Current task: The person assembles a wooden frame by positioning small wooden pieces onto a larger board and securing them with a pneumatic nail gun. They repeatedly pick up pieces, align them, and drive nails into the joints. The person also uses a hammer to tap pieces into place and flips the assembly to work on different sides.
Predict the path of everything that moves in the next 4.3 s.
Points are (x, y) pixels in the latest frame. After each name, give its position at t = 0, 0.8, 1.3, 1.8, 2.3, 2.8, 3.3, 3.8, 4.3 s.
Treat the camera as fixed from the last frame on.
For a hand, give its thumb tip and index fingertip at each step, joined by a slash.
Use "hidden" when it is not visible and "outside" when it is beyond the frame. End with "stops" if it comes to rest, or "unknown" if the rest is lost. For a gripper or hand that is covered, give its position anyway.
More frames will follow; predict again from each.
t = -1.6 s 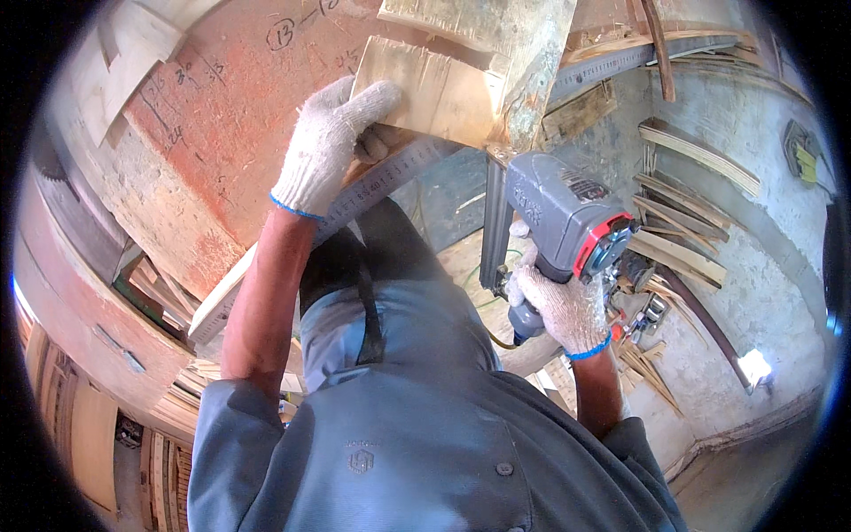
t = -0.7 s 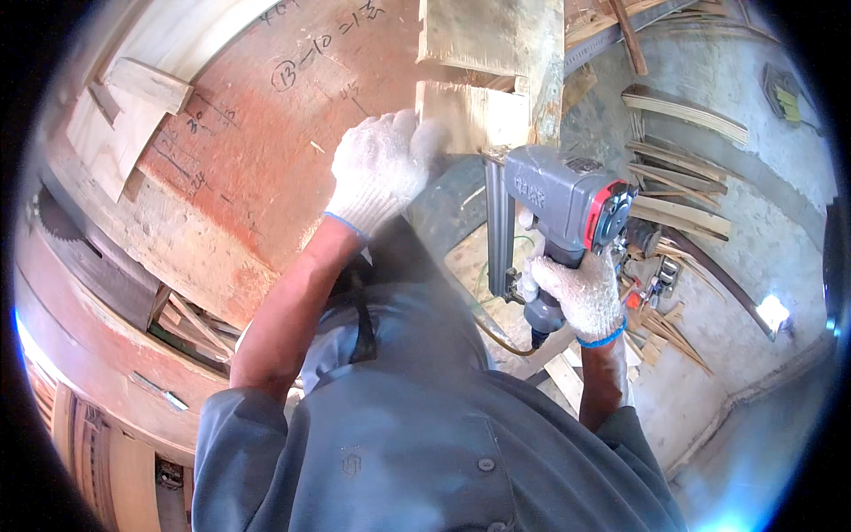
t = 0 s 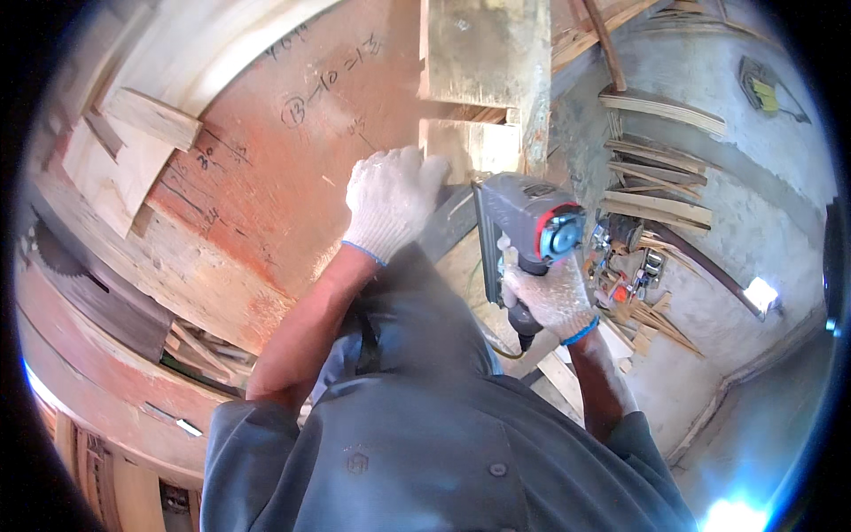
gray and red pneumatic nail gun: (525, 226) (575, 87) (539, 16) hidden hidden hidden (560, 26) stops
weathered notched board with wooden framing: (485, 73) (385, 2) outside (424, 19) (452, 17) (452, 17) (367, 27) (355, 44) (281, 31)
pale curved plywood panel with two slots: (186, 66) (186, 66) (186, 66) (186, 66) (186, 66) (186, 66) (186, 66) (186, 66) outside
short pale wooden block: (156, 118) (156, 118) (156, 118) (156, 118) (144, 98) hidden hidden hidden hidden
left hand: (440, 180)/(424, 177) (286, 172)/(288, 174) (286, 257)/(264, 254) (356, 269)/(324, 240) (200, 103)/(153, 102) (142, 42)/(126, 23) (163, 233)/(160, 233) (157, 267)/(166, 256) (80, 169)/(76, 187)
right hand: (506, 269)/(508, 255) (578, 115)/(582, 120) (553, 34)/(563, 22) outside outside outside outside outside outside

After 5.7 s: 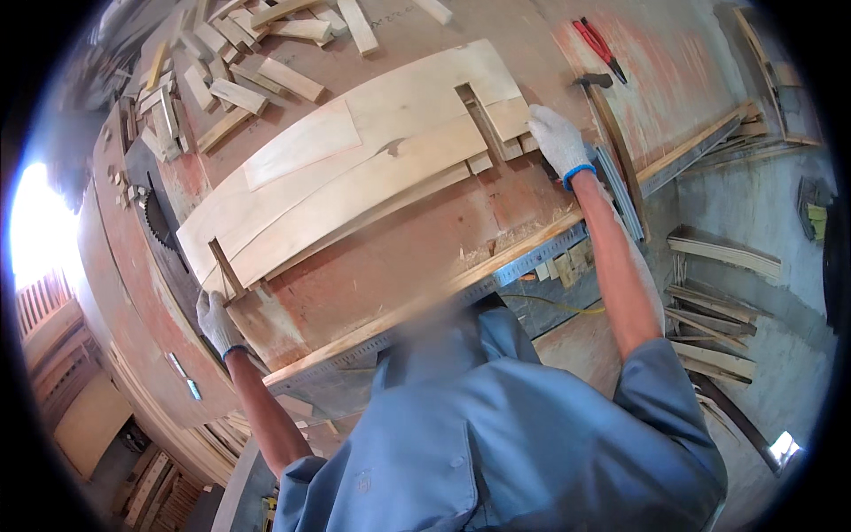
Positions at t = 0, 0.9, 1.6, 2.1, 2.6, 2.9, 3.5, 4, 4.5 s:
pale curved plywood panel with two slots: (356, 157) (364, 167) (373, 163) (344, 179) (333, 191) (331, 184) (330, 184) stops
left hand: (211, 293)/(205, 286) (216, 296)/(212, 283) (245, 313)/(216, 296) (248, 309)/(220, 292) (250, 297)/(223, 283) (251, 295)/(225, 281) (252, 274)/(233, 285) (239, 277)/(218, 280) (252, 304)/(224, 286)
right hand: (530, 122)/(533, 109) (532, 146)/(536, 143) (539, 132)/(541, 125) (550, 125)/(553, 111) (570, 108)/(568, 98) (578, 103)/(578, 93) stops

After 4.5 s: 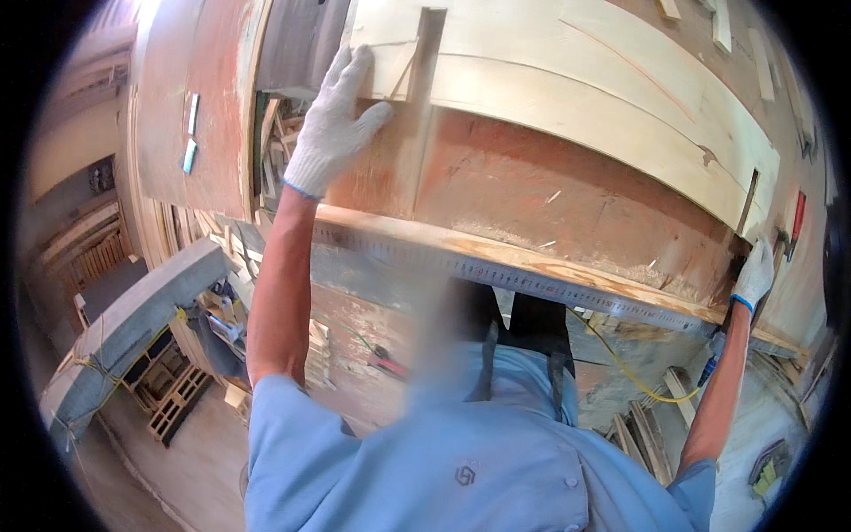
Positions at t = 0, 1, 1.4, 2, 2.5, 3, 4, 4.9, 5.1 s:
gray and red pneumatic nail gun: (750, 314) (750, 314) (750, 314) (750, 314) (750, 314) (750, 314) (736, 284) (766, 273) (760, 273)
pale curved plywood panel with two slots: (598, 80) (597, 80) (594, 92) (616, 109) (595, 85) (600, 90) (648, 115) (645, 120) (641, 126)
left hand: (379, 101)/(362, 50) (420, 91)/(364, 49) (407, 89)/(364, 46) (347, 89)/(313, 57) (325, 89)/(290, 61) (330, 93)/(298, 62) (712, 157)/(724, 129) stops
right hand: (760, 243)/(761, 234) (765, 245)/(766, 237) (762, 249)/(764, 243) (753, 238)/(752, 231) (748, 235)/(747, 233) (745, 235)/(744, 233) (713, 319)/(734, 309) (754, 302)/(752, 293) (751, 300)/(751, 295)

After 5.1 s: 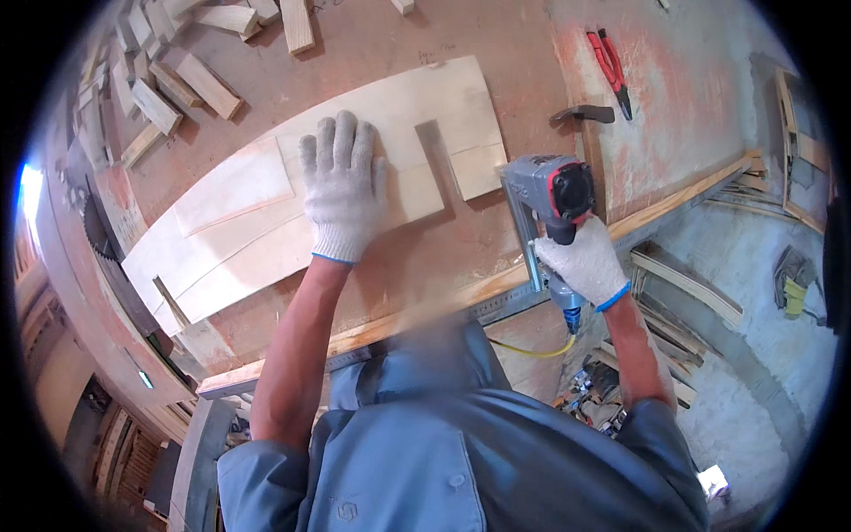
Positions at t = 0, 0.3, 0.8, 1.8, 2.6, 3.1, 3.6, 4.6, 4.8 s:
gray and red pneumatic nail gun: (548, 197) (554, 151) (550, 102) (542, 122) (478, 72) (506, 107) (519, 157) (531, 200) (540, 206)
right hand: (541, 242)/(544, 232) (541, 202)/(542, 194) (539, 153)/(547, 163) (530, 170)/(532, 162) (472, 128)/(490, 135) (495, 161)/(505, 156) (511, 209)/(517, 203) (529, 248)/(536, 246) (527, 262)/(537, 251)

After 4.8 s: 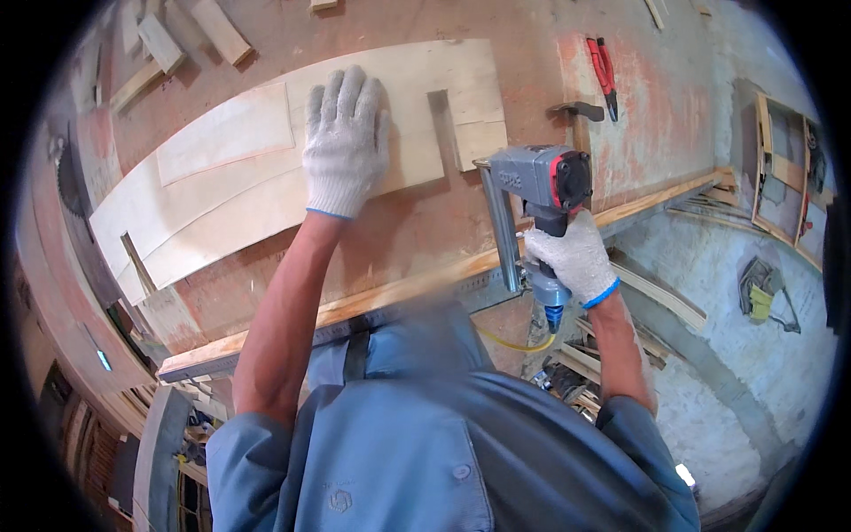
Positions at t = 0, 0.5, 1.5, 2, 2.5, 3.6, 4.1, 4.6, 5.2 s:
gray and red pneumatic nail gun: (539, 184) (496, 177) (476, 72) (547, 124) (484, 222) (484, 222) (484, 222) (484, 222) (493, 211)
pale curved plywood panel with two slots: (293, 157) (293, 157) (293, 157) (293, 157) (293, 157) (293, 157) (293, 157) (293, 157) (263, 163)
claw hammer with wooden handle: (581, 133) (581, 133) (581, 133) (581, 133) (581, 133) (586, 186) (584, 173) (578, 178) (517, 195)
left hand: (380, 115)/(374, 79) (369, 123)/(370, 75) (377, 125)/(372, 78) (364, 117)/(369, 77) (356, 115)/(364, 82) (359, 112)/(364, 76) (364, 115)/(367, 80) (365, 112)/(368, 76) (389, 111)/(381, 77)
right hand: (523, 237)/(529, 229) (497, 225)/(498, 206) (464, 123)/(477, 125) (530, 170)/(537, 163) (530, 218)/(551, 196) (572, 196)/(574, 192) (583, 213)/(590, 212) (582, 207)/(592, 207) (491, 242)/(517, 206)

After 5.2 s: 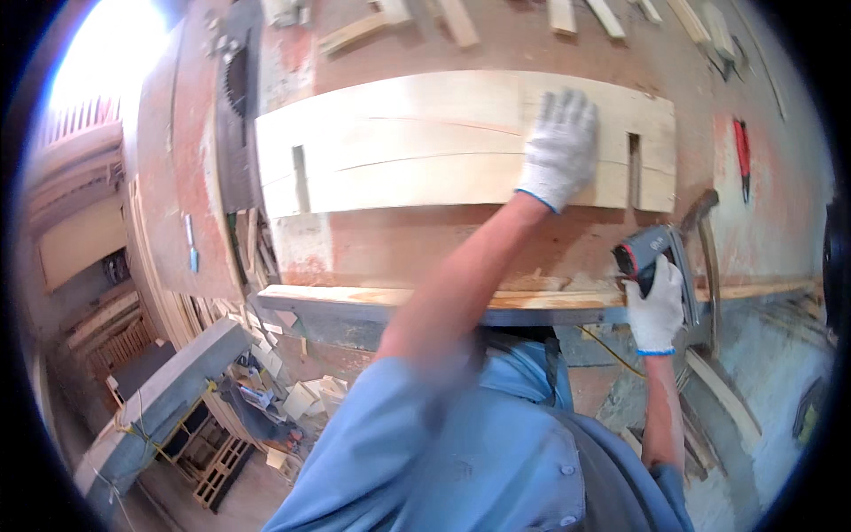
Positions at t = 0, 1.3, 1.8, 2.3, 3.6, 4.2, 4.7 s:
gray and red pneumatic nail gun: (648, 255) (653, 165) (694, 116) (662, 105) (474, 107) (405, 106) (352, 134)
pale curved plywood panel with two slots: (472, 140) (506, 149) (515, 145) (488, 147) stops
left hand: (591, 139)/(591, 107) (366, 192)/(352, 160) (357, 201)/(347, 169) (360, 200)/(350, 167) (380, 194)/(362, 158) stops
right hand: (635, 285)/(664, 258) (643, 201)/(642, 198) (684, 140)/(687, 150) (653, 136)/(658, 144) (476, 149)/(491, 159) (419, 151)/(432, 154) (368, 168)/(375, 168)

